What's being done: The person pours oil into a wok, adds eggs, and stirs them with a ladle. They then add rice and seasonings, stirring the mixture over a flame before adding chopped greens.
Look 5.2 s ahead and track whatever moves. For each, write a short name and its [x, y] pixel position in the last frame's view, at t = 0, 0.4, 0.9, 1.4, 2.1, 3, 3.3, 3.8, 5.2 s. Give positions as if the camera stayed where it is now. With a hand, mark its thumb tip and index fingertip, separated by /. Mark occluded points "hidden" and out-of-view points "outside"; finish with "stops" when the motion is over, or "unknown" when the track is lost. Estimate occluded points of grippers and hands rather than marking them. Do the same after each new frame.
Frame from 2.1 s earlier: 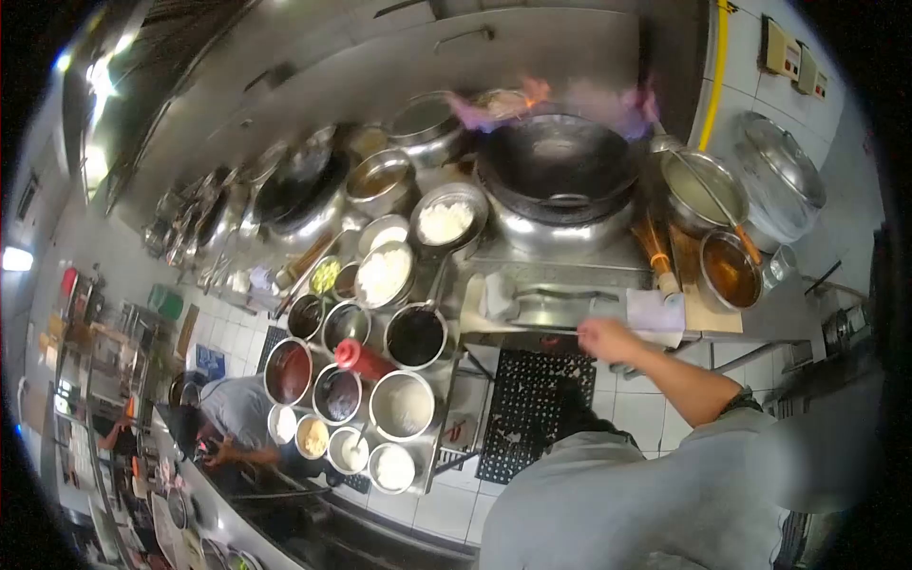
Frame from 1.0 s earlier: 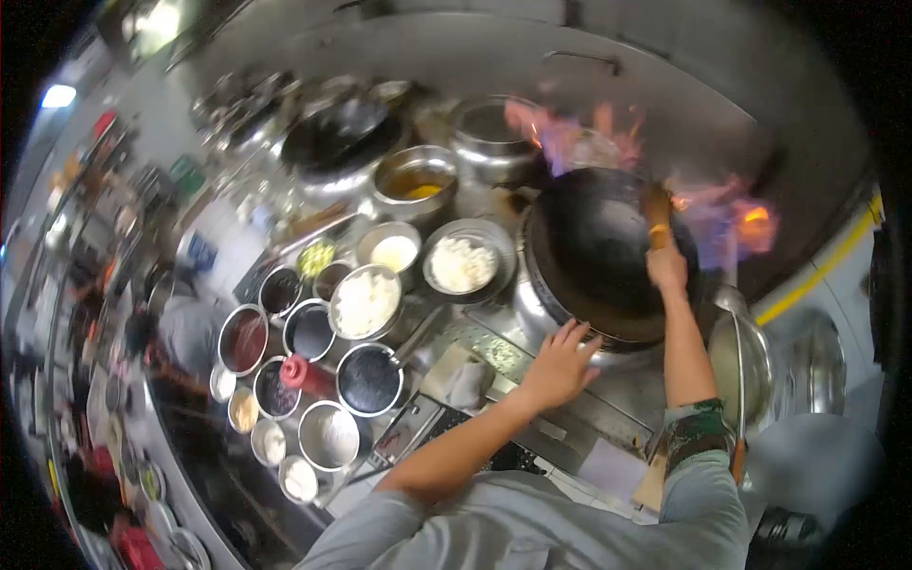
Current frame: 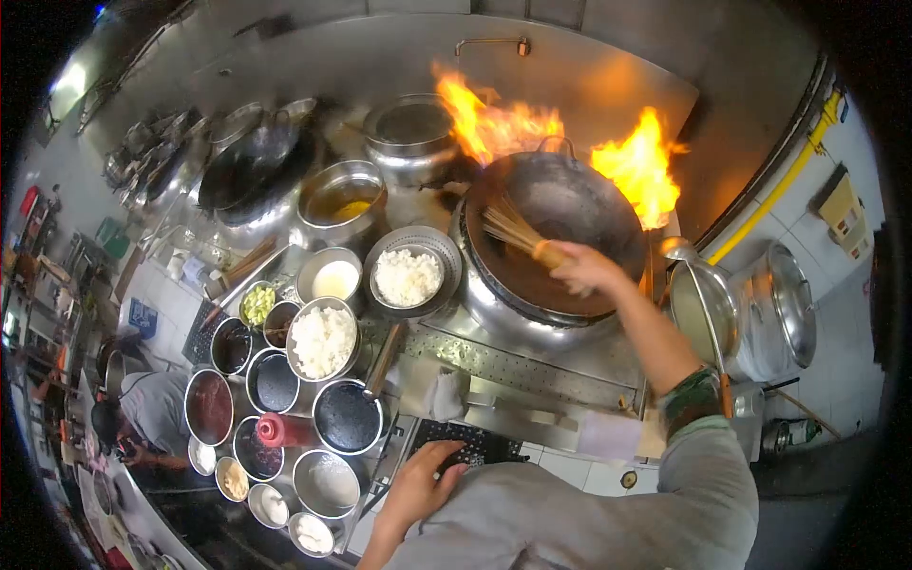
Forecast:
bamboo wok brush: [536, 245] [538, 265] [592, 273] [638, 386] [625, 384] [636, 385] stops
left hand: [463, 467]/[459, 446] [421, 482]/[415, 462] [414, 485]/[410, 465] [495, 442]/[497, 444] [505, 414]/[511, 414] [507, 412]/[513, 413] [513, 425]/[513, 427] [503, 419]/[510, 420] [509, 417]/[511, 417]
right hand: [556, 276]/[551, 255] [575, 287]/[568, 262] [622, 288]/[623, 268] [635, 397]/[649, 376] [635, 418]/[637, 394] [626, 392]/[622, 377] [571, 336]/[573, 320] [543, 321]/[548, 315] [724, 374]/[730, 365]

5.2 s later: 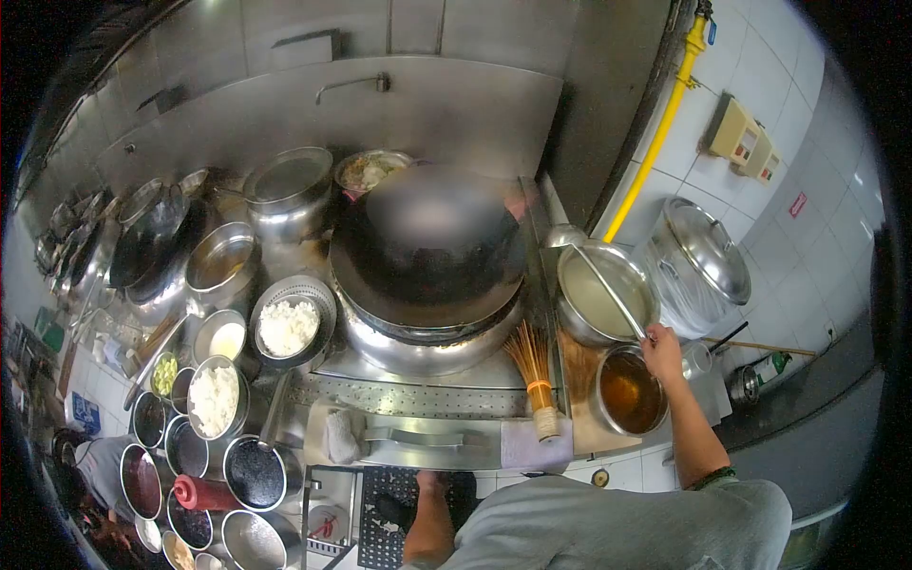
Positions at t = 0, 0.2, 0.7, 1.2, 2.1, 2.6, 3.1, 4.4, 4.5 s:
long steel ladle with wooden grip: [607, 291] [606, 290] [602, 271] [259, 257] [193, 267] [367, 251] [472, 262] [491, 244] [464, 243]
left hand: [431, 450]/[435, 450] [431, 450]/[435, 450] [433, 472]/[435, 471] [386, 515]/[381, 522] [260, 511]/[262, 500] [328, 445]/[323, 420] [452, 336]/[445, 328] [450, 360]/[441, 328] [441, 421]/[432, 374]
right hand: [646, 342]/[651, 330] [646, 341]/[651, 330] [632, 338]/[632, 328] [303, 304]/[300, 277] [231, 265]/[230, 274] [407, 274]/[411, 283] [498, 294]/[497, 284] [519, 306]/[512, 284] [482, 291]/[479, 274]

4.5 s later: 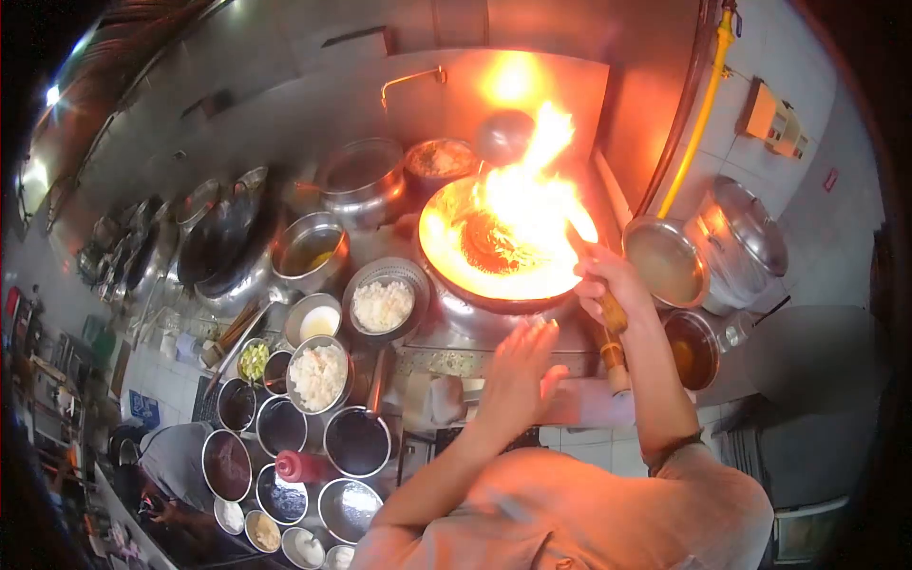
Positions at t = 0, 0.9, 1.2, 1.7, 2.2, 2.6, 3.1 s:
long steel ladle with wooden grip: [567, 225] [297, 282] [303, 278] [301, 278] [538, 266] [678, 263] [689, 280]
left hand: [556, 366]/[551, 327] [312, 507]/[291, 493] [325, 480]/[311, 465] [332, 477]/[322, 463] [367, 473]/[363, 464] [479, 479]/[479, 470] [541, 517]/[535, 506]
right hand: [584, 262]/[578, 249] [338, 294]/[340, 281] [346, 298]/[346, 285] [381, 283]/[386, 283] [571, 313]/[566, 286] [679, 316]/[675, 282] [693, 312]/[694, 286]

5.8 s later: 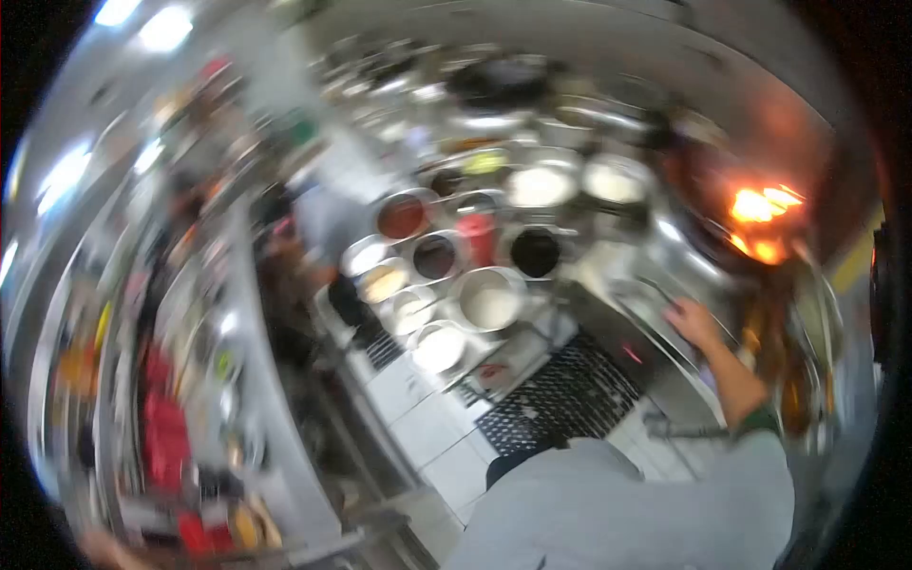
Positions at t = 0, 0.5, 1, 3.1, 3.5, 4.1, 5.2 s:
long steel ladle with wooden grip: [822, 335] [822, 335] [822, 335] [822, 335] [822, 335] [812, 263] [607, 111]

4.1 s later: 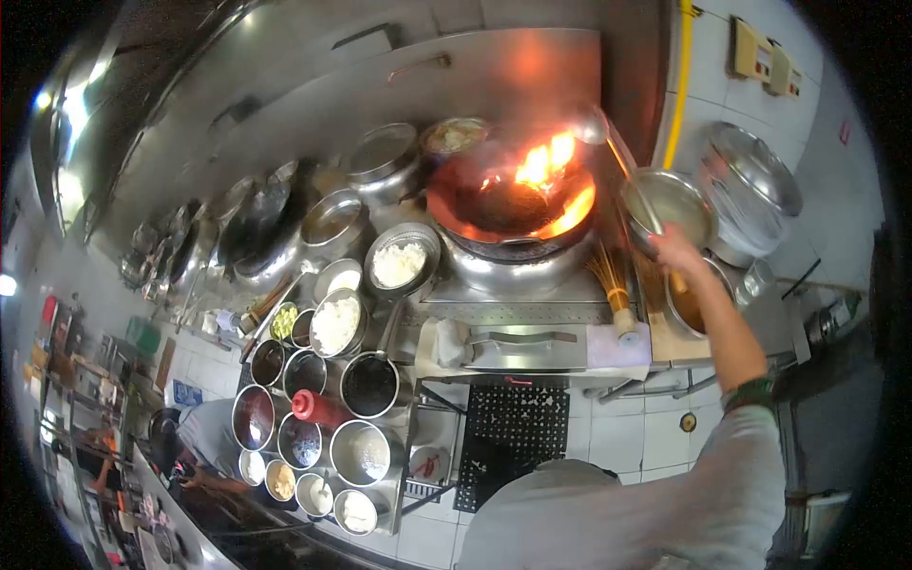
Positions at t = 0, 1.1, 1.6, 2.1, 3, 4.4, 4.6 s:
long steel ladle with wooden grip: [631, 185] [334, 219] [512, 176] [591, 186] [451, 187] [610, 197] [647, 186]
left hand: outside [281, 421]/[282, 416] [322, 391]/[323, 385] [428, 368]/[422, 360] [403, 530]/[394, 525] [394, 499]/[392, 493] [401, 487]/[396, 481]
right hand: [651, 240]/[653, 231] [360, 229]/[363, 225] [541, 223]/[537, 202] [624, 232]/[616, 201] [470, 213]/[457, 192] [640, 237]/[628, 204] [686, 242]/[673, 210]

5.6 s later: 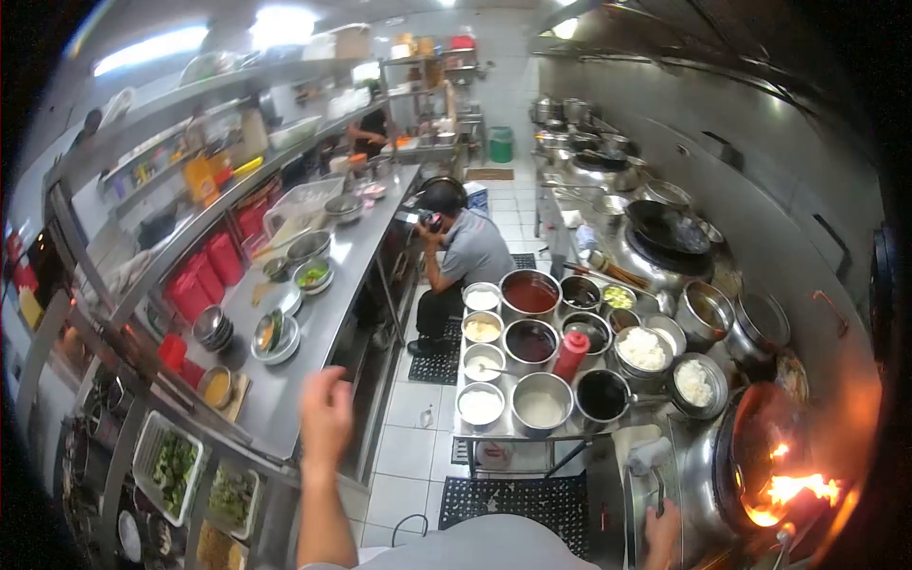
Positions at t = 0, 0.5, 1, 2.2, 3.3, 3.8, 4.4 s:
long steel ladle with wooden grip: [781, 544] [781, 544] [781, 544] [781, 544] hidden [642, 329] [361, 288]
left hand: [343, 387]/[339, 374] [168, 350]/[140, 351] [174, 360]/[155, 365] [501, 469]/[504, 468] unknown
right hand: [655, 512]/[671, 499] [653, 504]/[664, 502] [650, 501]/[659, 505] [724, 532]/[732, 531] unknown

